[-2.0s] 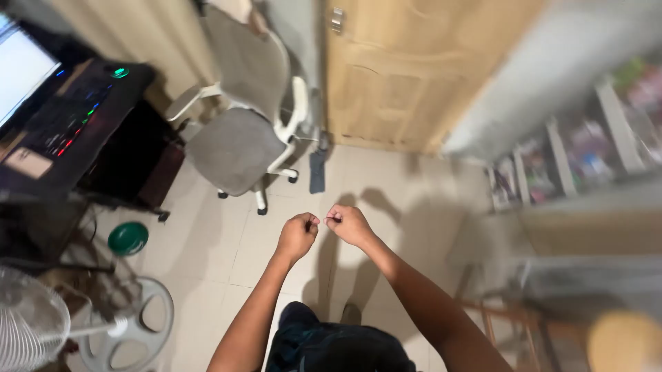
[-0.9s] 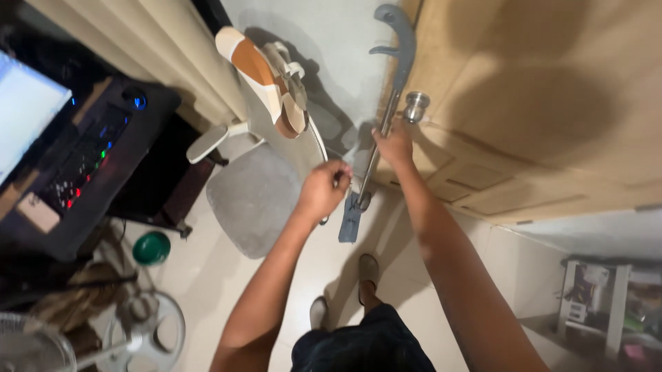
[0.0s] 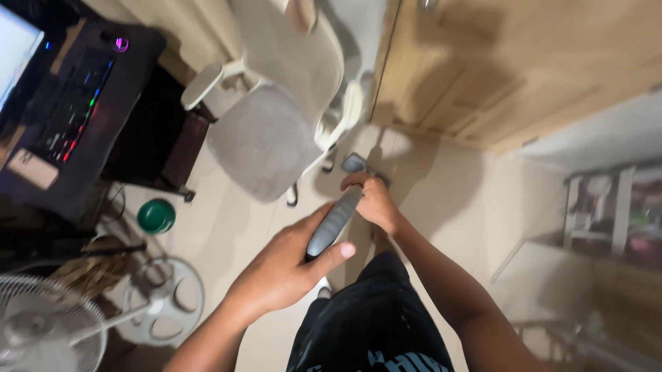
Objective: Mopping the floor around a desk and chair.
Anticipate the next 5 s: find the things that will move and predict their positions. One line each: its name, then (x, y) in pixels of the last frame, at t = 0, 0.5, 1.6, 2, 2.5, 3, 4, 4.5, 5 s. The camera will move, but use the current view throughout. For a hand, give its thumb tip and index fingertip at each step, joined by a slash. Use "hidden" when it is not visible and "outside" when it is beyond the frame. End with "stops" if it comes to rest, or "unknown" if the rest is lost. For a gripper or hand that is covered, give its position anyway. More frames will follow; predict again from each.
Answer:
gray flat spray mop: (358, 186) (324, 247) (347, 220) (360, 202) (370, 199) (351, 190) (408, 191) (326, 185) (383, 186)
left hand: (351, 245)/(342, 202) outside/(262, 367) (319, 324)/(313, 317) (352, 290)/(341, 274) (343, 266)/(342, 232) (267, 224)/(277, 212) (369, 191)/(376, 177) (294, 209)/(289, 189) (360, 190)/(366, 175)
right hand: (347, 193)/(345, 188) (296, 290)/(288, 285) (330, 251)/(331, 249) (343, 223)/(354, 225) (358, 212)/(357, 212) (318, 193)/(326, 197) (395, 186)/(394, 185) (309, 180)/(320, 183) (377, 180)/(384, 181)

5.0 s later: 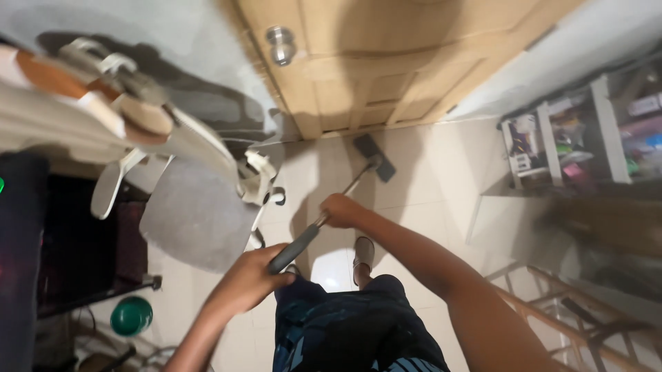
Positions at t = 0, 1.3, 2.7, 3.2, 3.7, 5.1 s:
gray flat spray mop: (340, 198) (440, 147) (308, 188) (381, 190) (427, 185) (381, 258)
left hand: (291, 280)/(295, 255) (398, 184)/(396, 176) (211, 239)/(230, 211) (309, 243)/(322, 222) (374, 222)/(381, 209) (308, 304)/(318, 293)
right hand: (323, 219)/(329, 217) (412, 163)/(414, 158) (274, 214)/(274, 209) (349, 215)/(345, 209) (394, 196)/(400, 197) (350, 260)/(355, 262)

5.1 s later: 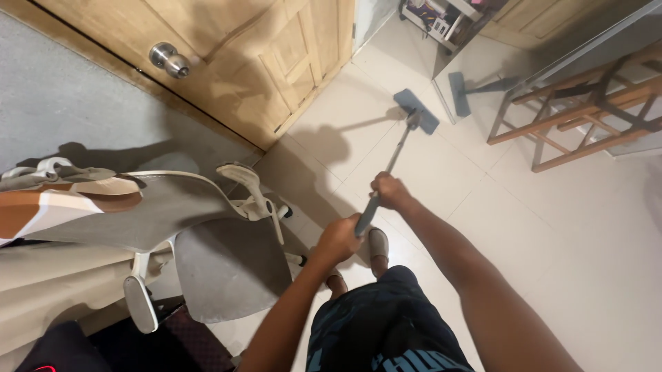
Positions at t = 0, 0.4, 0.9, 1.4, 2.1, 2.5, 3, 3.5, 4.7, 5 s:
gray flat spray mop: (390, 167) (380, 220) (398, 201) (293, 335) (451, 236) (448, 262) (471, 242) (491, 249) (306, 361) outside
left hand: (362, 238)/(363, 226) (347, 331)/(350, 299) (366, 280)/(368, 263) outside (413, 317)/(419, 294) (415, 362)/(420, 327) (428, 323)/(443, 296) (464, 331)/(469, 310) outside outside
right hand: (372, 196)/(377, 193) (361, 262)/(362, 262) (379, 226)/(384, 223) outside/(280, 370) (423, 262)/(425, 256) (414, 291)/(418, 288) (434, 266)/(439, 267) (455, 267)/(460, 267) (289, 346)/(292, 342) (276, 317)/(236, 294)

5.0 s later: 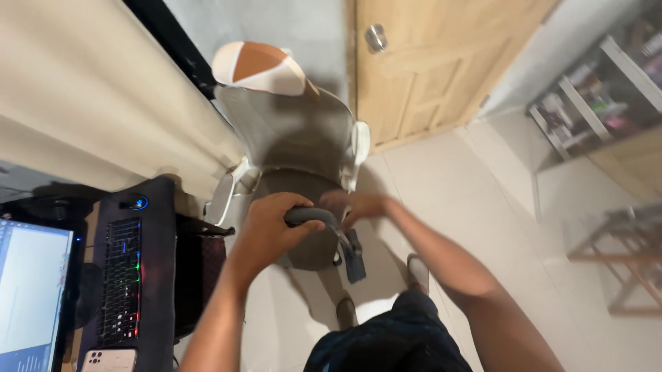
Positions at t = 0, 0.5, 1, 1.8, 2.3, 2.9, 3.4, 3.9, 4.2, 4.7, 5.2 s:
gray flat spray mop: (340, 237) (377, 180) (413, 201) (439, 289) (476, 225) (484, 184) (421, 292) (383, 299) (376, 246) (361, 251) (344, 254)
gray and white office chair: (295, 174) (280, 177) (293, 183) (400, 167) (484, 162) (496, 153) stops
left hand: (319, 228)/(309, 209) (376, 187)/(359, 184) (383, 192)/(379, 193) (405, 238)/(404, 243) (448, 191)/(446, 192) (421, 159)/(416, 169) outside outside (417, 328)/(402, 326) (413, 322)/(395, 323) (395, 325)/(384, 331)
right hand: (343, 232)/(320, 202) (322, 118)/(322, 102) (347, 143)/(340, 141) (488, 142)/(481, 139) (627, 149)/(615, 141) (478, 202)/(486, 171) (402, 329)/(408, 326) (380, 314)/(374, 317) (380, 270)/(376, 273) (367, 283)/(368, 281) (351, 284)/(352, 288)

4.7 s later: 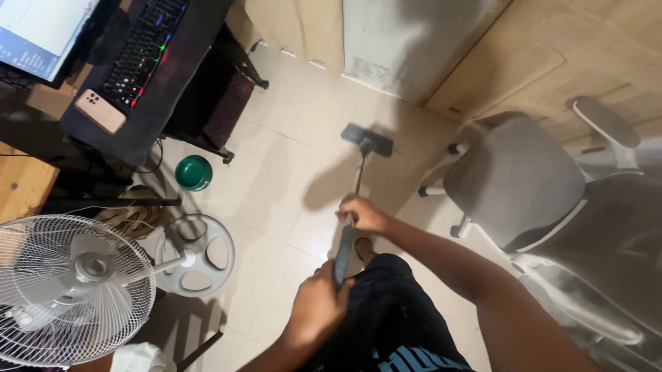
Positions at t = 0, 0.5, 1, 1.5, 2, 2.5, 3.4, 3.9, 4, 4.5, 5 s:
gray flat spray mop: (356, 193) (340, 183) (322, 152) (249, 246) (246, 245) (272, 226) (352, 168) (248, 223) (247, 227) (272, 150) (197, 208)
left hand: (350, 279)/(335, 268) (334, 270)/(322, 267) (317, 225)/(309, 218) (194, 346)/(186, 336) (188, 351)/(178, 333) (245, 323)/(239, 307) (299, 242)/(310, 227) (204, 326)/(200, 311) (210, 334)/(204, 310) (252, 235)/(250, 219) (181, 306)/(167, 280)
right hand: (340, 219)/(342, 219) (327, 210)/(325, 213) (314, 179)/(317, 177) (240, 266)/(248, 268) (228, 272)/(237, 270) (271, 255)/(270, 252) (348, 191)/(342, 189) (250, 257)/(259, 249) (252, 263)/(261, 251) (287, 178)/(280, 169) (219, 240)/(215, 238)

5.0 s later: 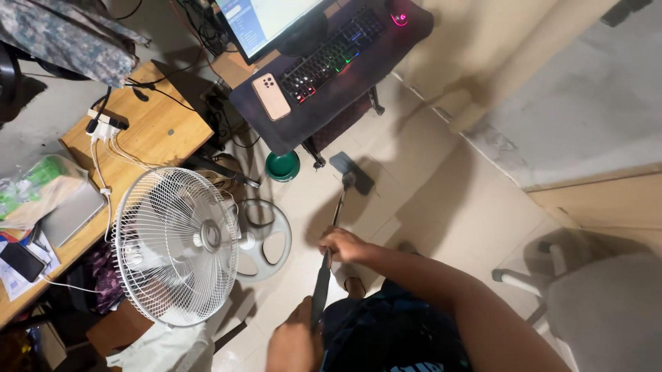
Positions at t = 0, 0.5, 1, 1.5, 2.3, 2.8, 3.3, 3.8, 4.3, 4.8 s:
gray flat spray mop: (334, 223) (327, 210) (356, 186) (331, 189) (337, 183) (356, 181) (369, 194) (393, 171) (403, 143) (414, 114)
left hand: (319, 327)/(309, 293) (323, 308)/(314, 283) (347, 274)/(343, 249) (310, 269)/(305, 246) (312, 263)/(311, 239) (329, 256)/(331, 233) (334, 275)/(336, 255) (363, 240)/(365, 224) (381, 208)/(378, 202) (396, 171)/(395, 165)
right hand: (327, 256)/(324, 252) (317, 241)/(328, 238) (350, 220)/(347, 215) (317, 221)/(318, 219) (328, 219)/(328, 213) (346, 211)/(345, 208) (358, 225)/(361, 221) (368, 199)/(374, 192) (376, 173)/(390, 176) (386, 148)/(399, 149)

